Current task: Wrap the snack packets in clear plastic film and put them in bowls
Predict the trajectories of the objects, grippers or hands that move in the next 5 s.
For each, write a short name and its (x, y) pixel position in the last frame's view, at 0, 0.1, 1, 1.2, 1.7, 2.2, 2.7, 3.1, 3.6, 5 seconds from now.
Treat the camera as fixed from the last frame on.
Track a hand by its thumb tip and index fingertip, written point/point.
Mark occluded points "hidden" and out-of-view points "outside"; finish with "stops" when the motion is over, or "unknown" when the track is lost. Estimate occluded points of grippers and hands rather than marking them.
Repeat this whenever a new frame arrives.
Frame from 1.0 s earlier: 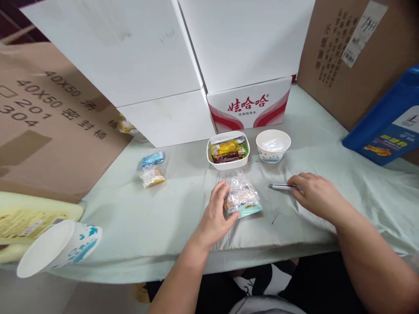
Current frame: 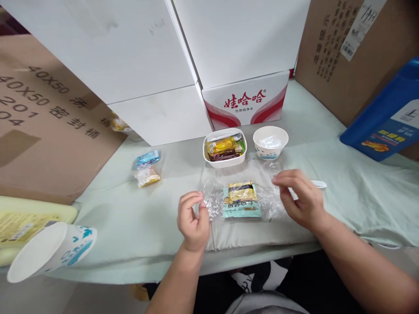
clear plastic film: (241, 197) (241, 199) (250, 217) (251, 211) (246, 209) stops
mint green snack packet: (242, 208) (242, 208) (246, 209) (241, 202) (212, 149) (226, 151) (230, 166) (230, 171) (230, 179) hidden
yellow snack packet with blue lettering: (241, 192) (241, 192) (247, 192) (243, 189) (223, 142) (226, 139) (226, 145) stops
left hand: (202, 202)/(202, 197) (217, 201)/(217, 193) (241, 216)/(244, 189) (229, 206)/(238, 189) (203, 148)/(204, 153) (218, 145)/(217, 143) (227, 166)/(227, 151) (228, 164)/(229, 158) (225, 178)/(222, 171) unknown
right hand: (282, 186)/(272, 181) (269, 191)/(260, 186) (268, 190)/(258, 185) (271, 207)/(263, 194) (269, 208)/(261, 194) (270, 209)/(261, 193) (268, 210)/(261, 193) stops

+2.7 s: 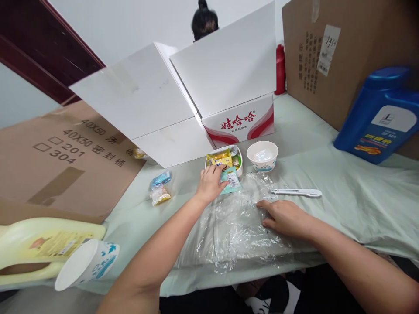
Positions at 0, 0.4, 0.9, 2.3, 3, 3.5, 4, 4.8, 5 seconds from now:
clear plastic film: (241, 222) (240, 223) (240, 221) (240, 220) (242, 232) (238, 228) (233, 221) stops
mint green snack packet: (230, 181) (230, 186) (231, 193) hidden (235, 155) stops
left hand: (226, 181)/(226, 168) (226, 179)/(227, 173) (226, 192)/(223, 185) unknown
right hand: (266, 221)/(259, 205) (265, 221)/(259, 206) (264, 221)/(258, 207) (263, 222)/(258, 209) (278, 238)/(262, 216) (264, 220)/(259, 203) (278, 238)/(278, 245) (266, 203)/(263, 193) (265, 199)/(263, 191)

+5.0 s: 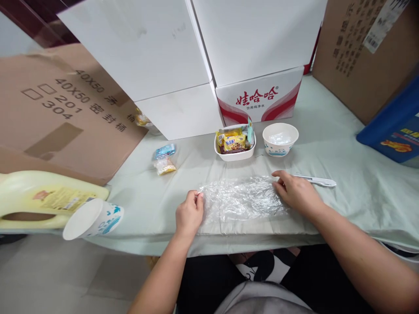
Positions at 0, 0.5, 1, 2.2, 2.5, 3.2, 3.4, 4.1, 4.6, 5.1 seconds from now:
left hand: (201, 195)/(200, 195) (229, 209)/(231, 202) (242, 219)/(247, 207) (196, 209)/(199, 207) (203, 196)/(203, 188) (244, 229)/(242, 200) (247, 220)/(246, 201) (246, 201)/(243, 202) (239, 198)/(243, 191) (238, 198)/(248, 196)
right hand: (276, 183)/(274, 175) (274, 184)/(272, 176) (264, 198)/(260, 189) (285, 204)/(281, 208) (279, 191)/(276, 189) (279, 220)/(267, 207) (284, 209)/(283, 212) (272, 211)/(255, 194) (268, 212)/(254, 197) (261, 238)/(258, 232)

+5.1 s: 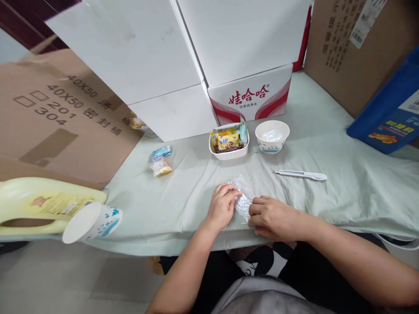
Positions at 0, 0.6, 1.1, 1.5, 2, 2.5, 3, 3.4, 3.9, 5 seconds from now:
clear plastic film: (242, 201) (247, 202) (250, 199) (255, 198) (244, 185) (270, 139) (271, 135) stops
clear plastic film: (161, 167) (161, 167) (161, 167) (161, 167) (161, 167) (161, 167) (161, 167) (167, 171) (255, 177) (252, 179)
golden orange snack packet: (163, 170) (163, 170) (163, 170) (163, 170) (163, 170) (163, 170) (163, 170) (168, 173) (255, 182) (252, 185)
white utility knife: (301, 174) (301, 174) (301, 174) (301, 174) (301, 174) (301, 174) (301, 174) (301, 174) (296, 175) (302, 164)
left hand: (233, 196)/(242, 194) (235, 208)/(250, 208) (233, 205)/(244, 205) (245, 205)/(253, 206) (238, 187)/(245, 189) (277, 141)/(275, 139) (215, 144)/(216, 137) (175, 178)/(168, 165) (236, 187)/(255, 180) (238, 184)/(242, 187)
right hand: (256, 233)/(252, 227) (255, 208)/(252, 209) (254, 190)/(257, 191) (263, 183)/(262, 184) (266, 191)/(268, 190) (264, 194)/(266, 189) (267, 193)/(268, 189) (273, 187)/(271, 180) (297, 176)/(289, 175) (268, 173)/(264, 174)

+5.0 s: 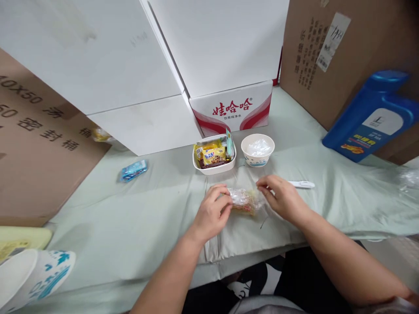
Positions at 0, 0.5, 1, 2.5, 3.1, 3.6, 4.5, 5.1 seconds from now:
clear plastic film: (244, 200) (244, 206) (237, 185) (232, 200) (234, 197) (226, 216) (225, 221) (225, 224)
golden orange snack packet: (244, 204) (244, 210) (248, 187) (237, 203) (238, 196) (232, 209) (219, 139) (220, 139)
left hand: (228, 204)/(233, 207) (234, 201)/(237, 202) (188, 182)/(187, 186) (211, 187)/(210, 188) (227, 210)/(237, 200) (230, 266)/(224, 259) (221, 137)/(214, 134) (209, 199)/(210, 190)
right hand: (259, 189)/(255, 191) (255, 201)/(247, 204) (273, 182)/(262, 185) (253, 200)/(256, 195) (252, 223)/(245, 221) (250, 225)/(242, 192) (253, 229)/(243, 200) (255, 235)/(244, 204)

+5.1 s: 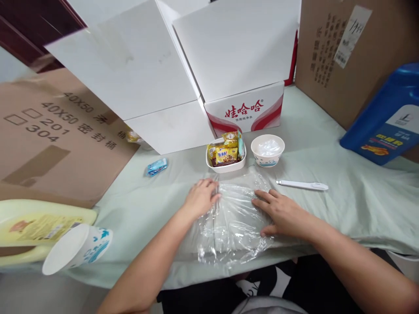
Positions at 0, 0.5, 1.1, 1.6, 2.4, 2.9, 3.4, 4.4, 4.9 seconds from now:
clear plastic film: (232, 218) (234, 211) (237, 205) (241, 210) (240, 210) (240, 209) (243, 210) (236, 206) (240, 208)
left hand: (219, 195)/(221, 187) (210, 265)/(212, 254) (191, 208)/(194, 214) (211, 203)/(206, 195) (203, 206)/(198, 207) (202, 208)/(202, 192) (204, 211)/(207, 196) (208, 230)/(210, 221) (200, 211)/(201, 212)
right hand: (262, 233)/(253, 202) (272, 241)/(261, 212) (274, 210)/(268, 207) (272, 194)/(263, 187) (280, 193)/(275, 194) (280, 190)/(273, 187) (281, 189)/(277, 186) (270, 226)/(269, 228) (282, 204)/(282, 207)

